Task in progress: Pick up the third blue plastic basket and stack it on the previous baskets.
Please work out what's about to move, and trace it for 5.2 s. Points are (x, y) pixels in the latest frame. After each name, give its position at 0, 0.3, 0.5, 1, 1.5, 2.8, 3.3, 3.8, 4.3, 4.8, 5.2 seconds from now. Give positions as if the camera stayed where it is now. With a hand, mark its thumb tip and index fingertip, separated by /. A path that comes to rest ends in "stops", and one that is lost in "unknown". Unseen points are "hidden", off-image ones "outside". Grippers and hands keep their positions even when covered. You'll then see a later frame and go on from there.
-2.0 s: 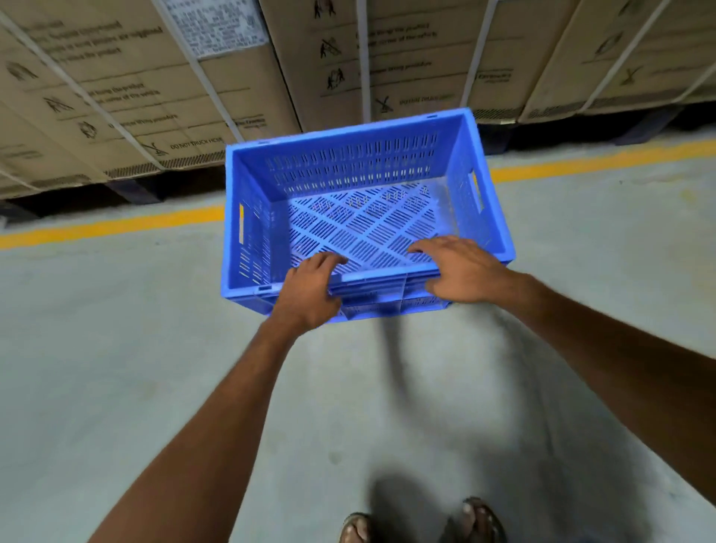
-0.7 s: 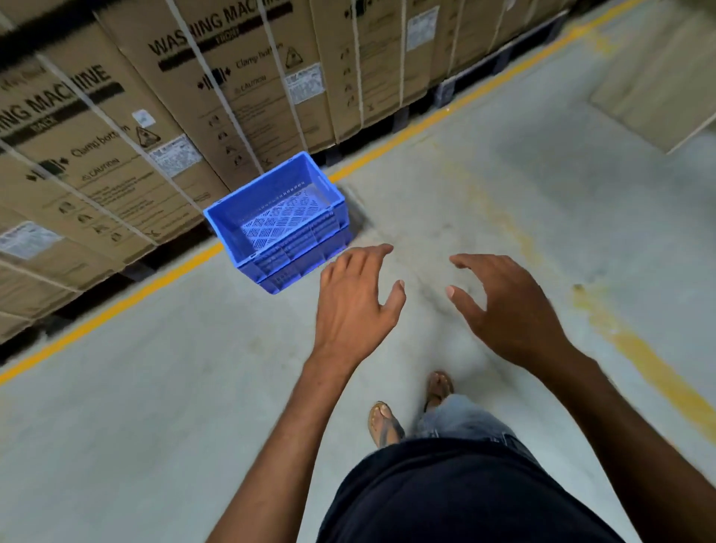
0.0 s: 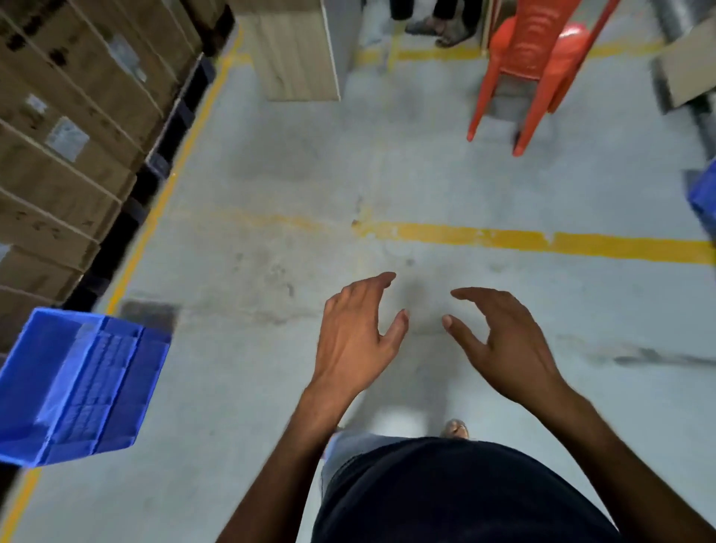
left hand: (416, 307)/(404, 271) (584, 284)/(574, 262) (663, 264)/(651, 252) outside outside outside outside outside outside outside outside
right hand: (461, 314)/(464, 292) (637, 291)/(636, 285) (713, 280)/(715, 277) outside outside outside outside outside outside outside outside

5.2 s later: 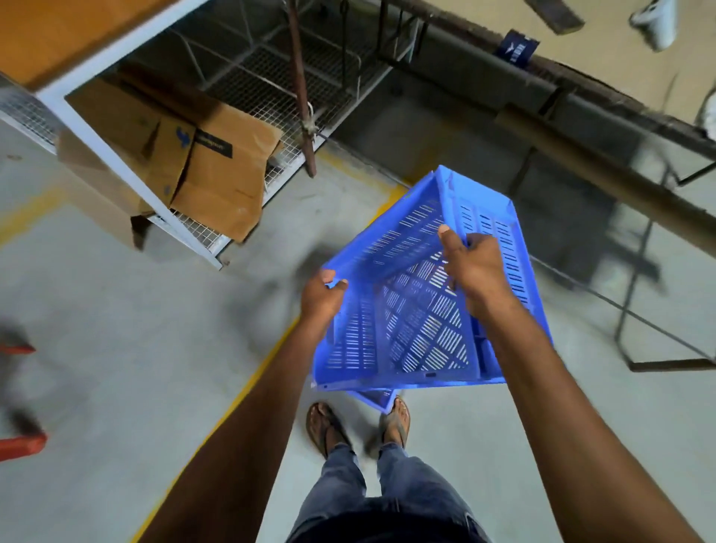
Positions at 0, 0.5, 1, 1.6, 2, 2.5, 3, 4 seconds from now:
blue plastic basket with perforated bottom: (427, 291) (443, 262) (403, 273) (314, 368) outside outside outside hidden
left hand: (342, 284)/(336, 281) (274, 263)/(303, 280) (255, 302)/(255, 322) outside outside unknown
right hand: (445, 224)/(453, 242) (540, 163)/(536, 194) (500, 227)/(506, 240) (421, 307)/(423, 317) (292, 530)/(308, 534) outside unknown

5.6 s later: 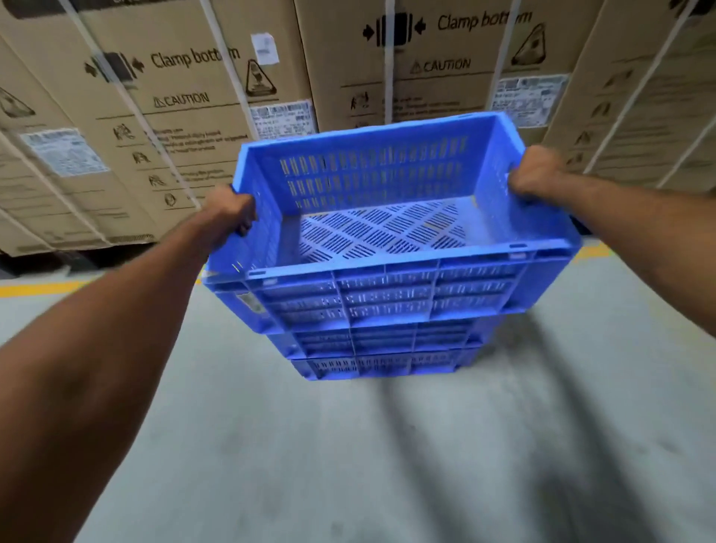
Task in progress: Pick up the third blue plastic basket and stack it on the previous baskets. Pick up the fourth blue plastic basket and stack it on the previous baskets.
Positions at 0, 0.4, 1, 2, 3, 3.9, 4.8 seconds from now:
blue plastic basket with perforated bottom: (386, 224) (379, 229) (375, 226) (378, 251) (383, 259) (370, 238) (370, 238)
left hand: (247, 212)/(250, 216) (251, 201)/(254, 206) (249, 199)/(252, 206) (351, 263)/(303, 250) (357, 277)/(307, 262) (370, 218)/(347, 202) unknown
right hand: (520, 191)/(530, 189) (503, 180)/(509, 172) (509, 202)/(508, 193) (428, 205)/(452, 237) (431, 225)/(455, 249) (530, 217)/(527, 238) unknown

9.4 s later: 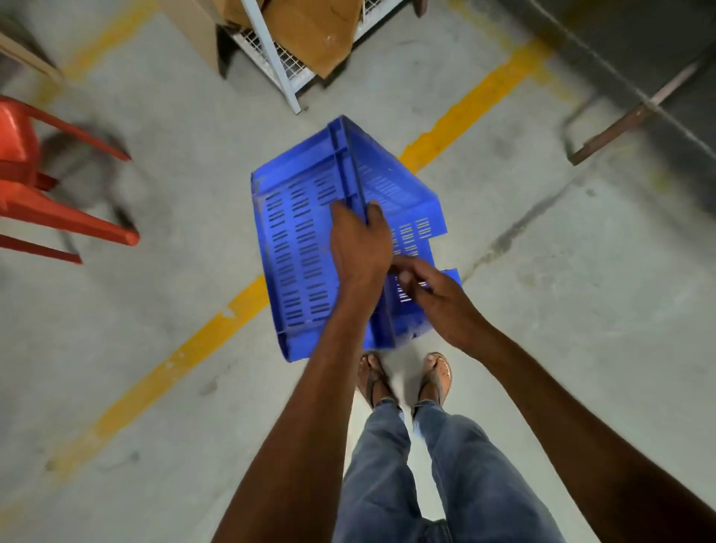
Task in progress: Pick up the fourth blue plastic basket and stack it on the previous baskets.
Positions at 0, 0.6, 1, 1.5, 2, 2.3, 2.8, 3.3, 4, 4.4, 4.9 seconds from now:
blue plastic basket with notched end: (347, 241) (297, 242) (230, 360) outside outside outside outside outside outside outside outside
left hand: (367, 200)/(355, 209) (200, 320)/(144, 436) outside outside outside outside outside outside outside outside outside
right hand: (406, 277)/(395, 267) (482, 281)/(478, 288) (416, 319)/(421, 312) outside/(231, 521) outside outside outside outside outside outside outside

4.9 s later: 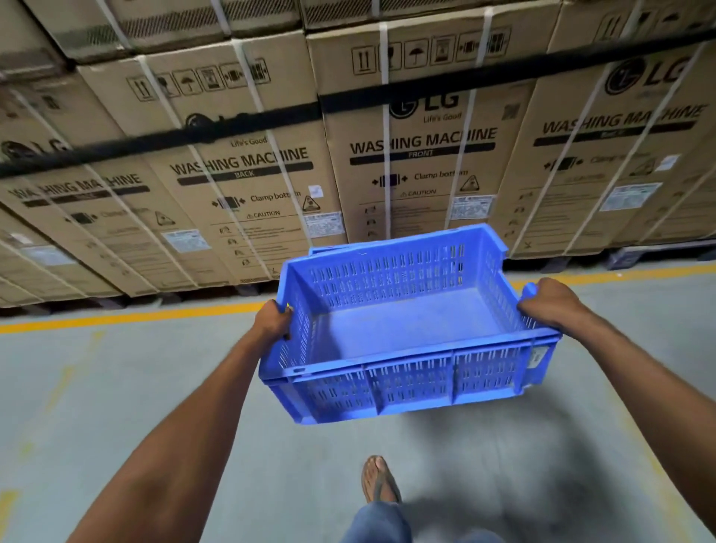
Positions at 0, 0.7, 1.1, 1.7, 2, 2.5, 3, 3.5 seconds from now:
blue plastic basket with notched end: (405, 325) (376, 247) (372, 248) (380, 274) (376, 290) (374, 291) (377, 296) (379, 298)
left hand: (288, 309)/(287, 321) (288, 240)/(282, 242) (293, 238)/(288, 239) (331, 239)/(328, 238) (361, 281)/(344, 276) (361, 288)/(342, 270) (364, 294)/(345, 276) (364, 297)/(345, 278)
right hand: (524, 308)/(534, 306) (471, 243)/(473, 243) (456, 242)/(463, 237) (402, 249)/(407, 248) (373, 281)/(389, 274) (393, 285)/(402, 269) (396, 288)/(405, 277) (397, 291)/(406, 276)

